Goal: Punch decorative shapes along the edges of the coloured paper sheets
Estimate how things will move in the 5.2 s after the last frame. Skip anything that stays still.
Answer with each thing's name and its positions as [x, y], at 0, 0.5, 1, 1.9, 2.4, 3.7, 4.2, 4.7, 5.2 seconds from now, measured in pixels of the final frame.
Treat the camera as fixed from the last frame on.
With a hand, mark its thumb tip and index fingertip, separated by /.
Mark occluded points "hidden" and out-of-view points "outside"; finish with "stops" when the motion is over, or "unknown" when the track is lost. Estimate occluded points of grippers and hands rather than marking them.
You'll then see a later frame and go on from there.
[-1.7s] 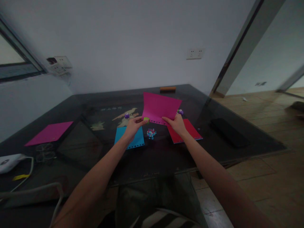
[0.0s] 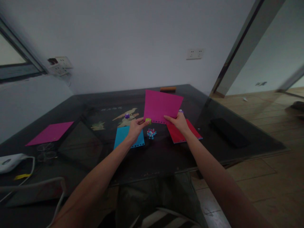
magenta paper sheet with punched edge: [162, 106] [163, 108] [164, 107] [164, 107] [165, 107] [194, 103] [198, 103] [199, 103] [195, 104]
green craft punch: [148, 120] [150, 121] [151, 125] [148, 130] [147, 128] [150, 119] [162, 115] stops
left hand: [150, 121]/[151, 119] [152, 123]/[153, 120] [153, 127]/[154, 122] [145, 134]/[154, 125] [144, 133]/[152, 126] [153, 123]/[154, 117] [164, 118]/[163, 115] [164, 117]/[164, 115] [162, 116]/[164, 111]
right hand: [164, 117]/[164, 112] [165, 116]/[165, 112] [166, 115]/[166, 111] [167, 114]/[168, 112] [167, 114]/[168, 112] [195, 111]/[196, 108] [198, 111]/[200, 109] [199, 111]/[200, 109] [197, 111]/[196, 110]

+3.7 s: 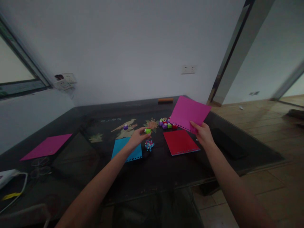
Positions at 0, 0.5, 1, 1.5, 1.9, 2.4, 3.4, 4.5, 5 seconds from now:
magenta paper sheet with punched edge: [189, 115] [193, 115] [194, 115] [190, 116] [177, 125] [177, 129] [182, 139] [181, 142] [181, 142]
green craft punch: [148, 131] [160, 126] stops
left hand: [151, 135]/[152, 129] [161, 129]/[161, 126] [162, 128]/[162, 126] [160, 127]/[161, 122] [162, 129]/[164, 131] [164, 135]/[163, 135] [168, 145]/[171, 141] [171, 149]/[172, 143] [171, 149]/[172, 143]
right hand: [190, 122]/[192, 120] [194, 123]/[195, 121] [194, 122]/[195, 120] [193, 123]/[192, 121] [183, 130]/[182, 128] [186, 127]/[185, 125] [187, 133]/[187, 131] [190, 134]/[190, 130] [191, 134]/[189, 130]

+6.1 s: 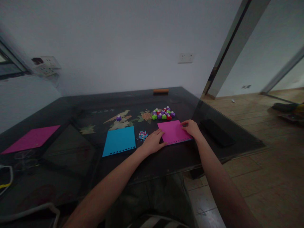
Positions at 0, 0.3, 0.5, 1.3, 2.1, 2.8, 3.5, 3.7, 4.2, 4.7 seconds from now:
blue paper sheet: [120, 141] [120, 141] [120, 141] [120, 141] [120, 141] [120, 140] [113, 128] [115, 124] [118, 117] [116, 116]
left hand: [167, 144]/[165, 133] [168, 145]/[166, 133] [168, 145]/[165, 133] [119, 125]/[121, 123] [114, 137]/[112, 129] [115, 139]/[113, 130] [105, 123]/[104, 123] [107, 122]/[108, 120] [118, 130]/[116, 134] [118, 129]/[118, 134]
right hand: [183, 128]/[181, 125] [182, 128]/[181, 125] [183, 128]/[181, 125] [179, 121]/[178, 120] [129, 135]/[134, 125] [130, 135]/[132, 127] [124, 128]/[125, 128] [127, 124]/[128, 124] [131, 117]/[132, 118] [133, 114]/[133, 117]

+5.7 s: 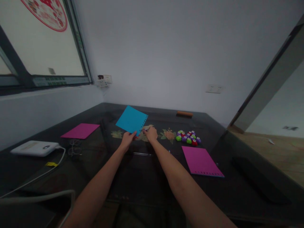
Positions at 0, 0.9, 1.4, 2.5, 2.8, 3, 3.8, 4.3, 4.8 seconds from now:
blue paper sheet: [132, 120] [141, 121] [159, 123] [163, 128] [163, 130] stops
purple craft punch: [147, 132] [155, 134] [175, 142] [171, 148] stops
left hand: [138, 131]/[138, 133] [144, 133]/[143, 138] [164, 139]/[163, 140] [164, 146]/[163, 147] [166, 148]/[164, 144] [166, 148]/[164, 144] [166, 149]/[165, 148] stops

